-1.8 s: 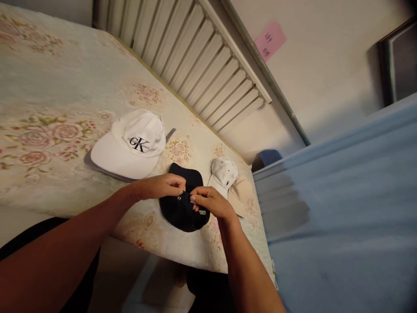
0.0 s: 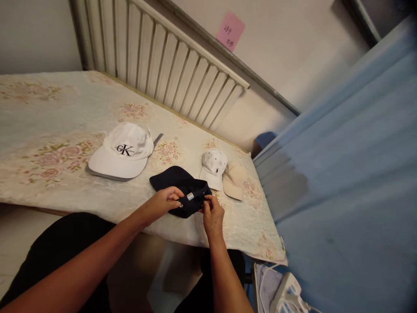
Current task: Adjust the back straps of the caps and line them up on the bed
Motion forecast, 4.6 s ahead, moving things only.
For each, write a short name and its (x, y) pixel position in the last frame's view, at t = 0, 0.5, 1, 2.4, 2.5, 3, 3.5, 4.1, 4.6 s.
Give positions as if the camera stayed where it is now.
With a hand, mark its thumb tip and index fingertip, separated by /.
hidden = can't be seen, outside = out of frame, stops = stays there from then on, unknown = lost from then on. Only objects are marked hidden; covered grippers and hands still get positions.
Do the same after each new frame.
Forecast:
dark navy baseball cap: (184, 188) (188, 197) (187, 200) (184, 200) stops
left hand: (182, 205)/(183, 198) (192, 218)/(191, 213) (192, 220)/(193, 218) (196, 222)/(191, 220) (195, 223)/(192, 220) (198, 221)/(194, 221) (198, 222)/(196, 222) (197, 217)/(191, 216) (195, 222)/(197, 214)
right hand: (207, 202)/(204, 198) (195, 224)/(193, 222) (189, 228)/(191, 227) (200, 224)/(200, 223) stops

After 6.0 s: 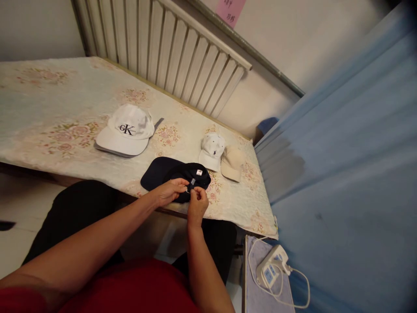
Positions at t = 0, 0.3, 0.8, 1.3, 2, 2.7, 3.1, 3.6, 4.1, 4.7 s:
left hand: (188, 189)/(189, 185) (188, 189)/(189, 185) (187, 189)/(188, 184) (187, 189)/(188, 184) (187, 188)/(188, 185) (187, 186)/(184, 191) (189, 192)/(187, 194) (189, 195)/(190, 197) (186, 199)/(185, 202) (188, 196)/(185, 202)

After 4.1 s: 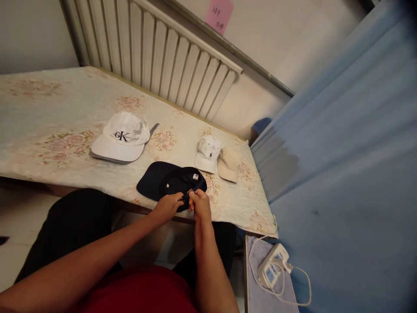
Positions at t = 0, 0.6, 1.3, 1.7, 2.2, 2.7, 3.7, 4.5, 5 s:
dark navy baseball cap: (173, 181) (173, 180) (170, 181) (174, 186) (173, 167) (178, 146) (166, 156) (169, 153) (168, 152)
left hand: (183, 202)/(181, 205) (185, 199)/(181, 205) (193, 173)/(193, 183) (189, 170)/(187, 169) (169, 151)/(173, 147) (168, 137)/(173, 132) (157, 151)/(168, 150) unknown
right hand: (191, 191)/(193, 196) (187, 194)/(189, 199) (177, 205)/(178, 206) (168, 212)/(172, 213) (171, 203)/(175, 203) (188, 177)/(186, 173) (155, 170)/(157, 167) (171, 158)/(175, 156) (180, 160)/(184, 157)

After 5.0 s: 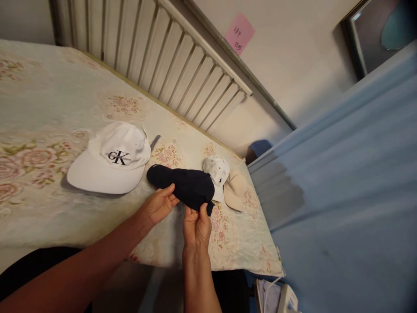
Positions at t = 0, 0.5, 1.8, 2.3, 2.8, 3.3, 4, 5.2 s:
dark navy baseball cap: (186, 186) (185, 183) (180, 178) (181, 180) (181, 177) (179, 176) (181, 193) (220, 218)
left hand: (177, 186)/(177, 182) (174, 181)/(185, 176) (164, 175)/(171, 165) (160, 174)/(171, 166) (167, 184)/(177, 168) (156, 175)/(163, 161) (148, 170)/(172, 170) (247, 241)/(231, 241)
right hand: (205, 201)/(205, 192) (203, 198)/(205, 190) (202, 199)/(204, 190) (211, 195)/(202, 187) (207, 193)/(205, 187) (215, 193)/(212, 186) (211, 197)/(207, 185) (241, 223)/(236, 220)

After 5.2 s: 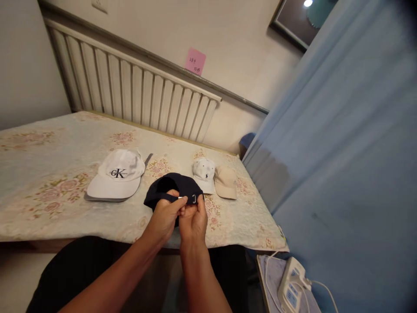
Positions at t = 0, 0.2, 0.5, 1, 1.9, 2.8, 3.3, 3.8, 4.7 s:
dark navy baseball cap: (175, 190) (189, 197) (194, 195) (196, 198) (194, 199) (190, 193) (187, 198) (185, 202) (184, 203)
left hand: (189, 197)/(181, 201) (185, 197)/(176, 199) (181, 195)/(179, 188) (178, 196)/(182, 185) (179, 198)/(189, 192) (178, 198)/(182, 190) (165, 196)/(172, 188) (164, 197)/(174, 192) (171, 199)/(181, 195)
right hand: (199, 194)/(192, 192) (206, 196)/(204, 190) (207, 200)/(208, 192) (216, 201)/(213, 193) (212, 202)/(208, 196) (220, 205)/(218, 197) (228, 209)/(212, 201) (212, 212)/(204, 209) (207, 214)/(201, 209)

